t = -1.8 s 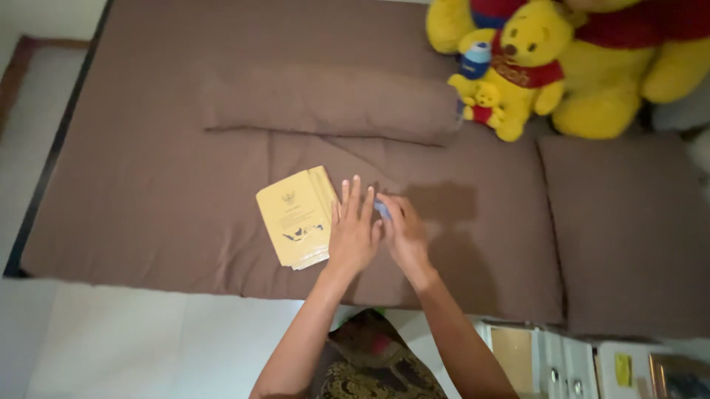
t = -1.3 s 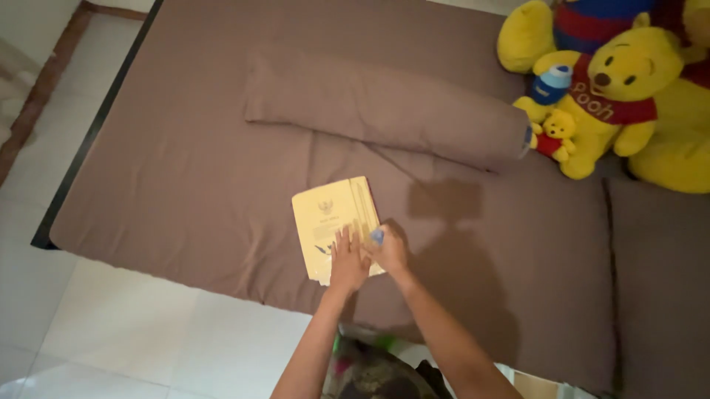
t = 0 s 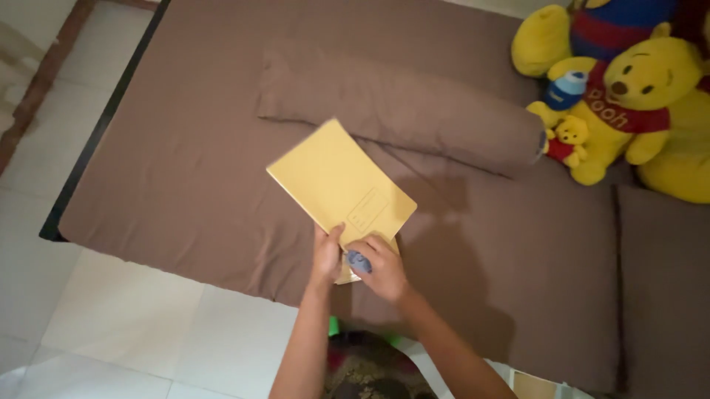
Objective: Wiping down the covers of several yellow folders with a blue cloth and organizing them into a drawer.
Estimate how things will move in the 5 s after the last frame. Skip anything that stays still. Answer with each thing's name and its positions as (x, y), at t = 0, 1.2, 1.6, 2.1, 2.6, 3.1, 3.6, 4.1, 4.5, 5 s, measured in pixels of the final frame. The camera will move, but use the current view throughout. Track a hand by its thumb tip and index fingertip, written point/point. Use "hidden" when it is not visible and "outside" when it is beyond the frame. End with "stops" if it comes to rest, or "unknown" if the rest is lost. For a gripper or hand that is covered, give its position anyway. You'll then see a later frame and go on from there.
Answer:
blue cloth: (358, 262) (403, 145) (338, 161) (371, 175) (379, 195) (373, 215) (401, 232) (394, 228) (390, 251) (425, 225)
yellow folder: (341, 186) (388, 198) (403, 199) (404, 211) (399, 209) (378, 195) (368, 190) (373, 191) (372, 192) (392, 234)
left hand: (341, 225)/(332, 206) (353, 235)/(359, 212) (359, 238)/(364, 213) (364, 243)/(368, 218) (364, 243)/(366, 218) (338, 225)/(354, 205) (325, 221)/(353, 205) (343, 222)/(362, 204) (334, 242)/(363, 202) (340, 223)/(343, 202)
right hand: (354, 265)/(350, 247) (389, 177)/(396, 132) (333, 191)/(332, 146) (369, 201)/(380, 154) (373, 221)/(384, 181) (372, 238)/(377, 200) (399, 252)/(406, 218) (384, 246)/(404, 205) (372, 249)/(380, 213) (443, 240)/(429, 216)

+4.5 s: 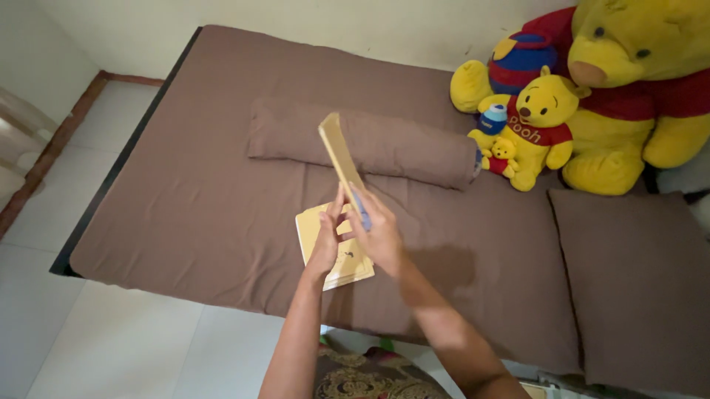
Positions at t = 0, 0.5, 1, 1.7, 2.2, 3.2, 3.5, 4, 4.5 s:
blue cloth: (363, 213) (389, 195) (412, 178) (344, 190) (364, 199) (383, 198) (350, 240) (350, 244) (396, 180)
yellow folder: (345, 168) (367, 212) (362, 221) (361, 223) (351, 208) (343, 206) (350, 194) (352, 185) (357, 209)
left hand: (320, 212)/(342, 188) (325, 210)/(326, 197) (336, 220)/(332, 198) (336, 222)/(332, 199) (327, 214)/(336, 200) (301, 207)/(335, 197) (299, 204)/(336, 192) (299, 202)/(336, 190) (315, 205)/(347, 198)
right hand: (349, 212)/(352, 184) (408, 214)/(396, 199) (401, 178)/(413, 157) (344, 202)/(341, 178) (363, 210)/(366, 182) (376, 207)/(383, 180) (349, 248)/(348, 221) (351, 262)/(349, 238) (393, 184)/(400, 159)

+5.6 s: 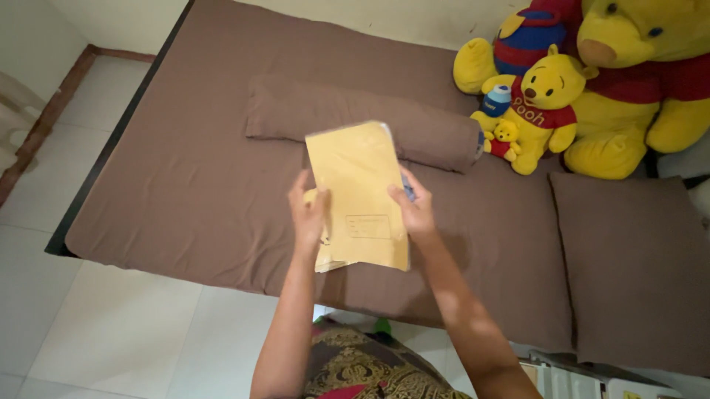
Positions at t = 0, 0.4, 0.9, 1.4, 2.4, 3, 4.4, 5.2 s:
blue cloth: (408, 190) (427, 171) (366, 155) (380, 149) (453, 204) (516, 280) outside outside
yellow folder: (359, 195) (365, 191) (377, 198) (386, 196) (437, 177) (477, 178) (599, 314) (611, 332)
left hand: (324, 190)/(305, 173) (327, 197)/(332, 184) (341, 200)/(343, 183) (349, 196)/(354, 180) (398, 178)/(406, 165) (435, 184)/(442, 170) (571, 245)/(586, 238) (591, 260)/(600, 265)
right hand: (390, 188)/(392, 167) (413, 173)/(417, 158) (361, 172)/(364, 141) (371, 164)/(377, 134) (435, 211)/(454, 192) (510, 264)/(514, 260) (634, 385)/(628, 375) (634, 396)/(643, 397)

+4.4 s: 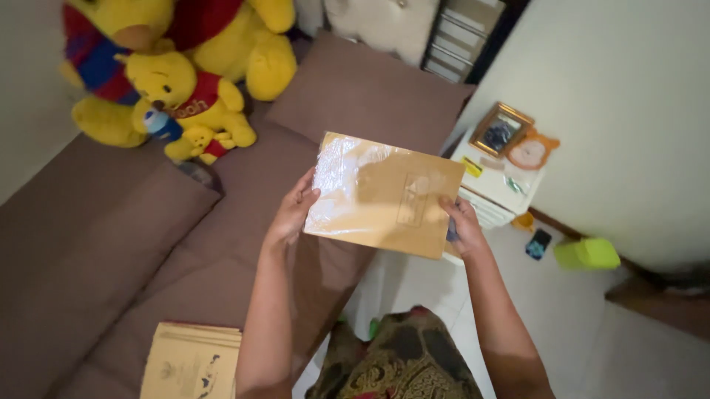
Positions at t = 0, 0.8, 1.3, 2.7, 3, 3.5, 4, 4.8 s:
blue cloth: (451, 231) (458, 237) (500, 231) (535, 209) (533, 216) (527, 233) (514, 244) (499, 251)
yellow folder: (384, 195) (386, 173) (445, 153) (514, 130) (517, 145) (502, 182) (490, 200) (479, 220)
left hand: (319, 190)/(320, 170) (344, 169)/(351, 163) (383, 160)/(391, 154) (435, 168)/(438, 166) (439, 186)/(439, 184) (436, 218)/(436, 215) (432, 227)/(432, 226) (443, 237)/(436, 226)
right hand: (442, 200)/(435, 196) (446, 211)/(450, 200) (495, 204)/(496, 192) (526, 196)/(527, 192) (526, 205)/(524, 201) (520, 228)/(519, 226) (508, 240)/(506, 239) (494, 250)/(501, 244)

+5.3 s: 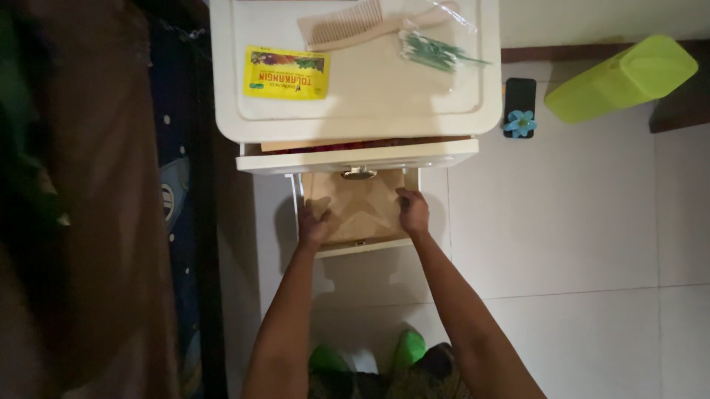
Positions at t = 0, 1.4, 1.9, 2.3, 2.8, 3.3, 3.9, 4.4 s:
yellow folder: (357, 207) (351, 208) (336, 237) stops
left hand: (330, 211)/(315, 202) (335, 213)/(301, 202) (362, 255)/(331, 227) (360, 299)/(324, 260) (307, 358)/(243, 307) outside unknown
right hand: (404, 199)/(398, 191) (393, 212)/(389, 204) (384, 247)/(380, 224) (368, 297)/(363, 255) (314, 354)/(303, 295) unknown

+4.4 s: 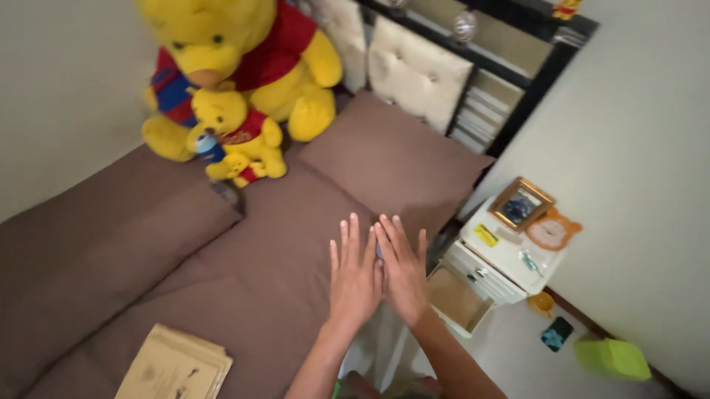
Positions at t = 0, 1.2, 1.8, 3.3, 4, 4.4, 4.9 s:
blue cloth: (379, 249) (232, 319) (178, 379) (209, 364) (224, 350) (212, 353) outside
yellow folder: (172, 372) (172, 372) (172, 372) (172, 372) outside (173, 398) outside
left hand: (379, 264)/(372, 227) (243, 333)/(204, 311) (188, 387)/(141, 379) (188, 391)/(164, 394) (190, 394)/(165, 395) (190, 393)/(166, 396) outside
right hand: (381, 259)/(379, 226) (243, 322)/(211, 303) (190, 377)/(146, 371) (213, 378)/(201, 359) (222, 366)/(222, 350) (209, 369)/(210, 361) outside

